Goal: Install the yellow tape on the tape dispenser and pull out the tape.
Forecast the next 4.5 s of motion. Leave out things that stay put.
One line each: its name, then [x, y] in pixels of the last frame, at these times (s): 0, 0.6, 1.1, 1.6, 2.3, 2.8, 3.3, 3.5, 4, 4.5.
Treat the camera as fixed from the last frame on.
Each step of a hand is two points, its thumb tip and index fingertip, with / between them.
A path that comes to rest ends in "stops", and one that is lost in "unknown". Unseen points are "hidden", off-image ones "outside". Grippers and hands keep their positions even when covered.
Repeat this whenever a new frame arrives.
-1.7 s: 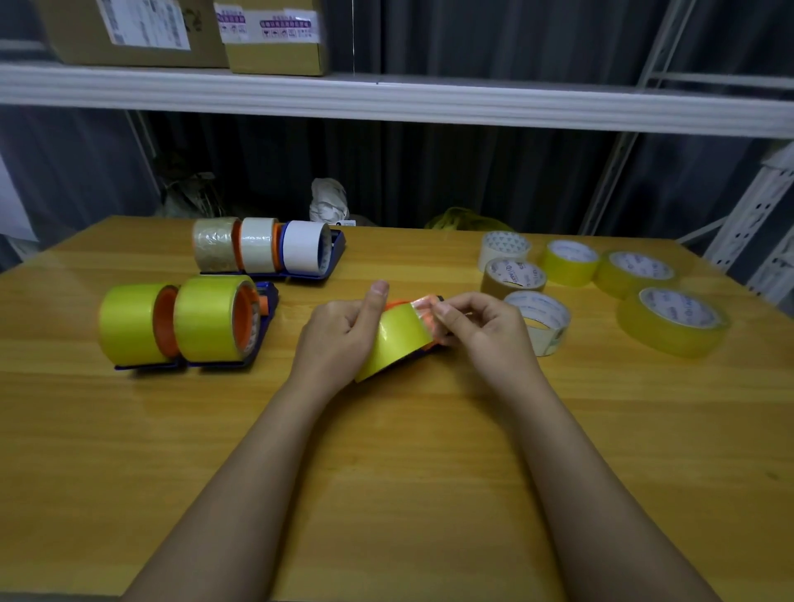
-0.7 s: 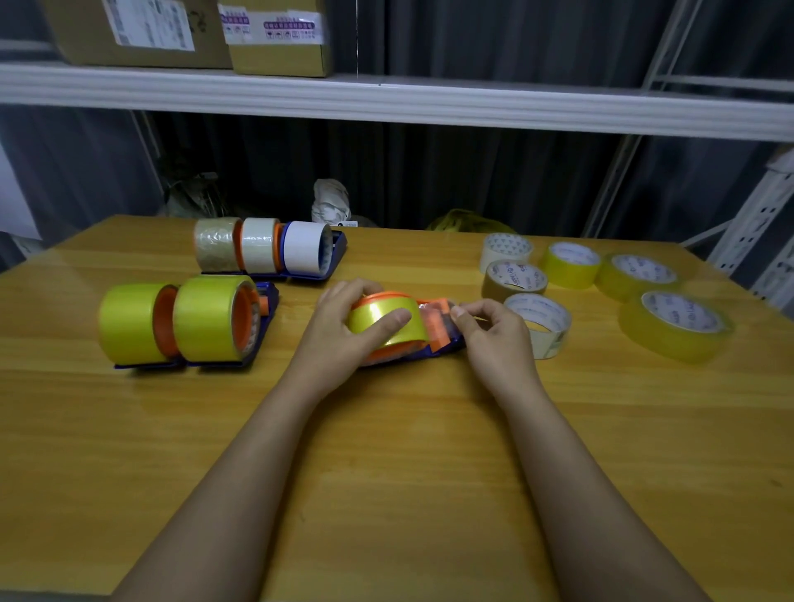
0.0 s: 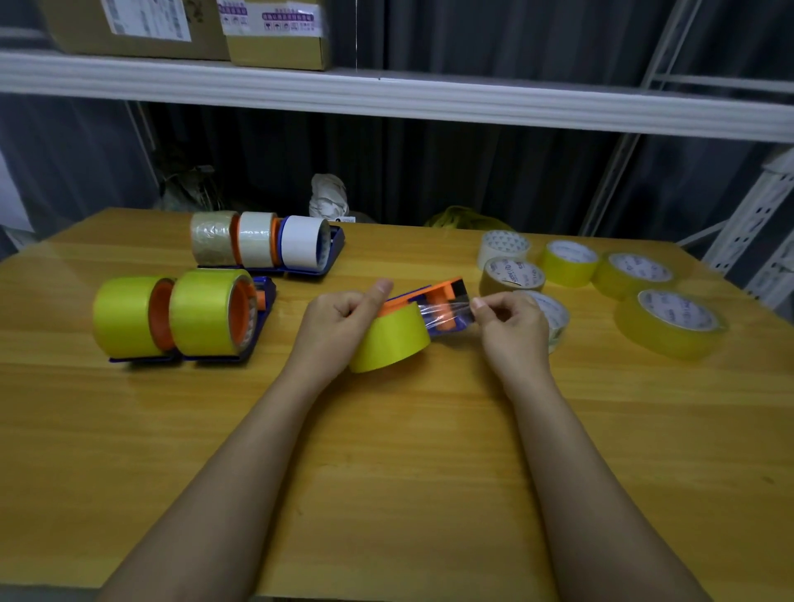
orange and blue dispenser with yellow tape: [403, 328] [402, 319] [404, 311] [409, 308] [414, 309] [407, 297] [408, 297] [409, 300] [413, 310] [415, 317]
left hand: [393, 286]/[357, 334] [374, 276]/[392, 289] [407, 305]/[401, 311] [407, 304]/[391, 303] [405, 296]/[398, 290] [402, 292]/[372, 303] [406, 293]/[377, 307] [404, 297]/[382, 308] stops
right hand: [475, 297]/[474, 304] [469, 283]/[468, 300] [466, 283]/[463, 295] [464, 282]/[460, 293] [473, 281]/[472, 294] [484, 280]/[483, 295] [486, 284]/[488, 302] [487, 282]/[489, 299] [484, 279]/[484, 289] [484, 277]/[482, 283]

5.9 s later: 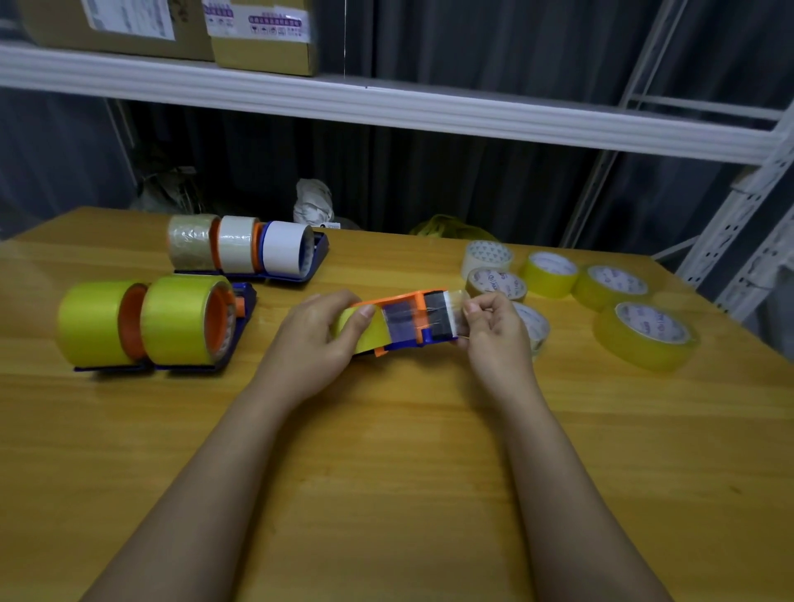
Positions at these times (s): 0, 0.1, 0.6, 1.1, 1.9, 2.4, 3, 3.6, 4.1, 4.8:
orange and blue dispenser with yellow tape: [388, 323] [389, 323] [383, 317] [378, 317] [376, 314] [365, 311] [367, 306] stops
left hand: [370, 303]/[370, 305] [365, 303]/[370, 299] [372, 298]/[358, 301] [350, 294]/[354, 295] [351, 294]/[352, 292] [341, 287]/[342, 292] [341, 287]/[341, 293] [341, 289]/[341, 294] [344, 289]/[351, 292] [343, 289]/[348, 297]
right hand: [469, 300]/[462, 309] [474, 301]/[466, 307] [469, 293]/[465, 300] [470, 297]/[464, 302] [472, 289]/[467, 299] [494, 286]/[499, 274] [453, 285]/[443, 292] [450, 291]/[453, 284] [449, 293]/[452, 282] [446, 296]/[441, 279]

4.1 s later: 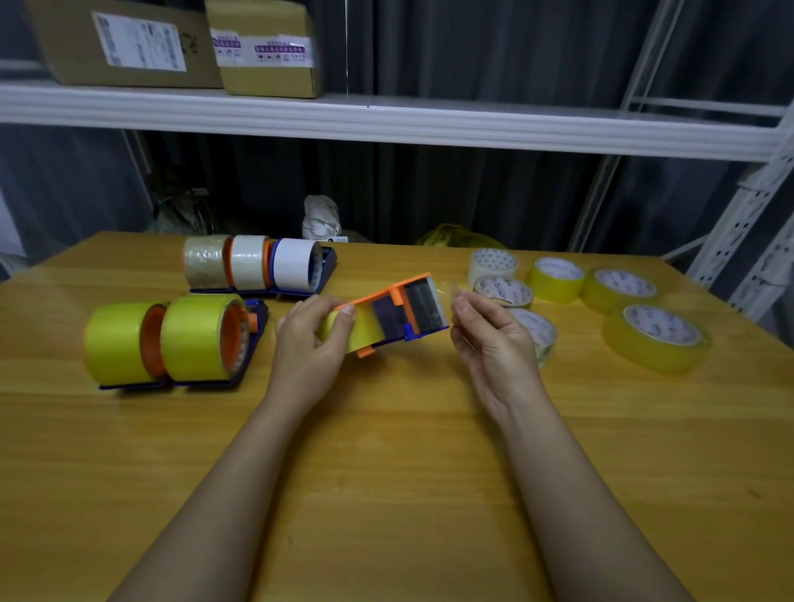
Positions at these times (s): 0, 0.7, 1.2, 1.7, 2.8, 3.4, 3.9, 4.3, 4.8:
orange and blue dispenser with yellow tape: [378, 319] [378, 320] [377, 319] [384, 322] [389, 317] [396, 324] [393, 308] [399, 299] [376, 319]
left hand: [351, 303]/[358, 305] [351, 303]/[356, 310] [348, 303]/[356, 308] [353, 307]/[361, 316] [360, 296]/[368, 298] [365, 293]/[378, 302] [351, 292]/[375, 298] [383, 308]/[401, 299] [349, 280]/[349, 296]
right hand: [454, 303]/[456, 292] [451, 306]/[446, 289] [452, 303]/[445, 289] [447, 305]/[436, 292] [467, 288]/[435, 285] [431, 308]/[441, 275] [384, 353]/[416, 290] [377, 354]/[418, 291] [368, 321]/[379, 325]

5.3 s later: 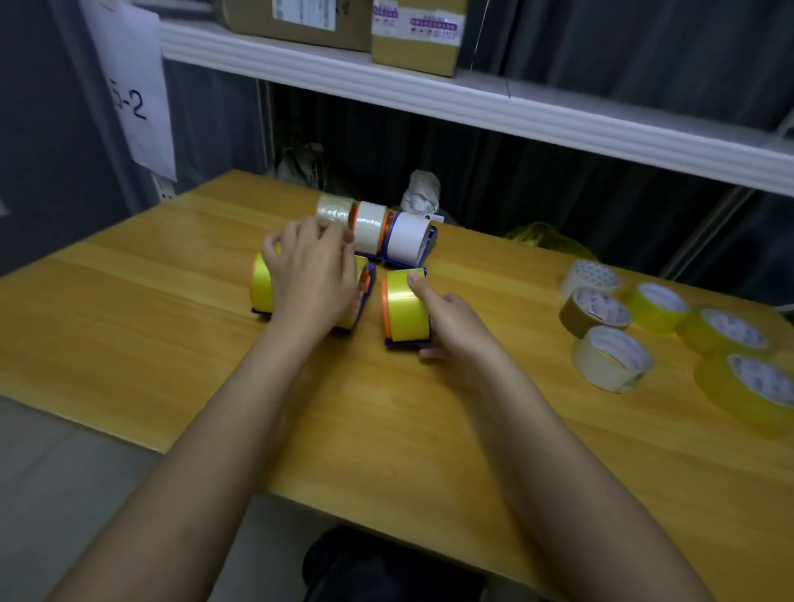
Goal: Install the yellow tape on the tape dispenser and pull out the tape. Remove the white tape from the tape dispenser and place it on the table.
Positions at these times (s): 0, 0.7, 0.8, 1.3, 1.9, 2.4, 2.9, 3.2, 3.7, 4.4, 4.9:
orange and blue dispenser with yellow tape: [406, 305] [388, 301] stops
blue tape dispenser: [426, 246] [426, 246] [426, 246] [426, 246] [425, 243] [440, 238] [539, 214] [556, 258] [542, 288] [537, 290] [528, 295]
white tape roll: [408, 238] [408, 238] [408, 238] [408, 238] [411, 242] [427, 238] [512, 238] [520, 271] [506, 292] [504, 302] [492, 320]
left hand: [344, 246]/[339, 237] [333, 255]/[313, 245] [332, 256]/[314, 245] [397, 223]/[393, 218] [437, 227]/[407, 214] [444, 226]/[429, 211] [508, 237]/[502, 204] [520, 248]/[515, 243] [494, 260]/[500, 264] [497, 262]/[499, 288] [477, 285]/[490, 281]
right hand: [410, 271]/[422, 305] [397, 271]/[409, 281] [396, 272]/[408, 285] [445, 263]/[438, 265] [474, 234]/[463, 236] [466, 247]/[456, 248] [564, 224]/[563, 218] [562, 267]/[557, 248] [564, 289]/[560, 265] [552, 296]/[554, 269] [541, 295]/[560, 267]

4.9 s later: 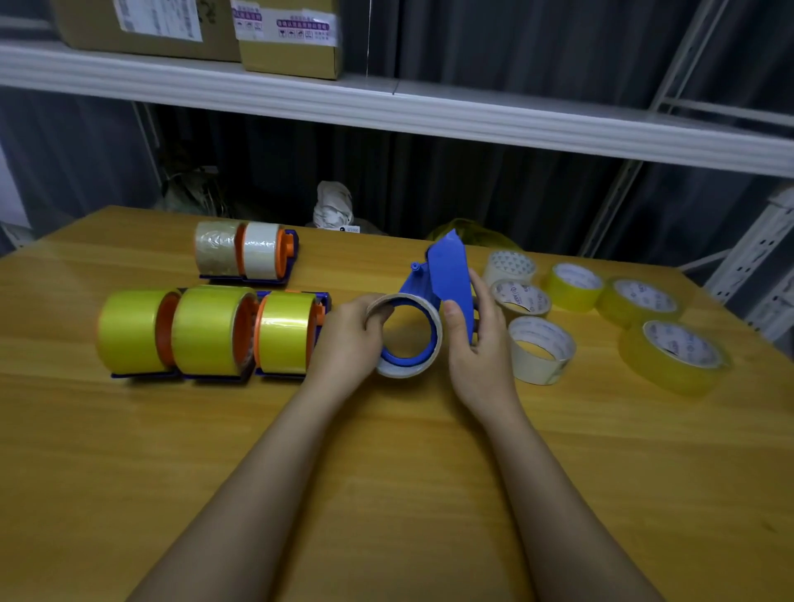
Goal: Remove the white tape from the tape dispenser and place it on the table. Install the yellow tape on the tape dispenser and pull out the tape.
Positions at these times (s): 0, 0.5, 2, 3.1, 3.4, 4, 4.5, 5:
blue tape dispenser: [438, 300] [436, 341] [432, 376] [432, 355] [427, 360] [415, 330] [415, 302] [391, 282]
white tape roll: [403, 335] [386, 296] [596, 319] [588, 334] stops
large yellow tape roll: [675, 357] [675, 357] [675, 357] [618, 288] [476, 288] [463, 267] [467, 285] [439, 302]
left hand: [382, 299]/[397, 291] [360, 273]/[370, 266] [495, 298]/[496, 298] [412, 313]/[385, 294] [409, 348]/[389, 362] [408, 285]/[379, 281] [397, 293]/[405, 286] [369, 288]/[390, 277]
right hand: [449, 300]/[466, 265] [456, 306]/[448, 312] [630, 301]/[616, 340] [586, 330]/[599, 304] [463, 331]/[474, 293] [445, 305]/[456, 283] [448, 317]/[470, 297] [419, 347]/[433, 318]

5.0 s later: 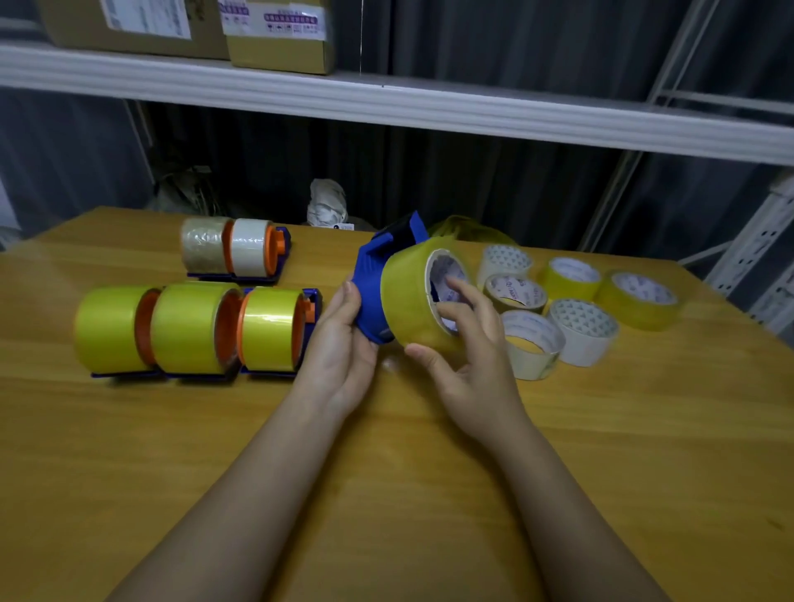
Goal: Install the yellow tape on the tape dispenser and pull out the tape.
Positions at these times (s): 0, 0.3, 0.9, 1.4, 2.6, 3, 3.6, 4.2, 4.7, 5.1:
blue tape dispenser: [378, 276] [396, 259] [449, 251] [431, 264] [447, 330] [448, 334] [440, 341] [441, 345] [440, 348] [434, 352]
large yellow tape roll: [428, 295] [434, 301] [457, 307] [427, 321] [416, 336] [420, 341] [410, 342] [414, 346] stops
left hand: [355, 282]/[378, 271] [369, 276]/[371, 249] [424, 300]/[430, 252] [430, 302]/[417, 257] [408, 321]/[406, 266] [402, 327]/[407, 273] [398, 322]/[402, 269] [408, 324]/[408, 266] [407, 323]/[407, 265] [410, 316]/[412, 267]
right hand: [406, 342]/[421, 312] [395, 342]/[444, 270] [400, 353]/[480, 262] [393, 382]/[454, 263] [394, 381]/[438, 264] [399, 378]/[441, 267] [391, 391]/[423, 282] [398, 372]/[433, 279] [400, 370]/[433, 283] [428, 336]/[434, 290]

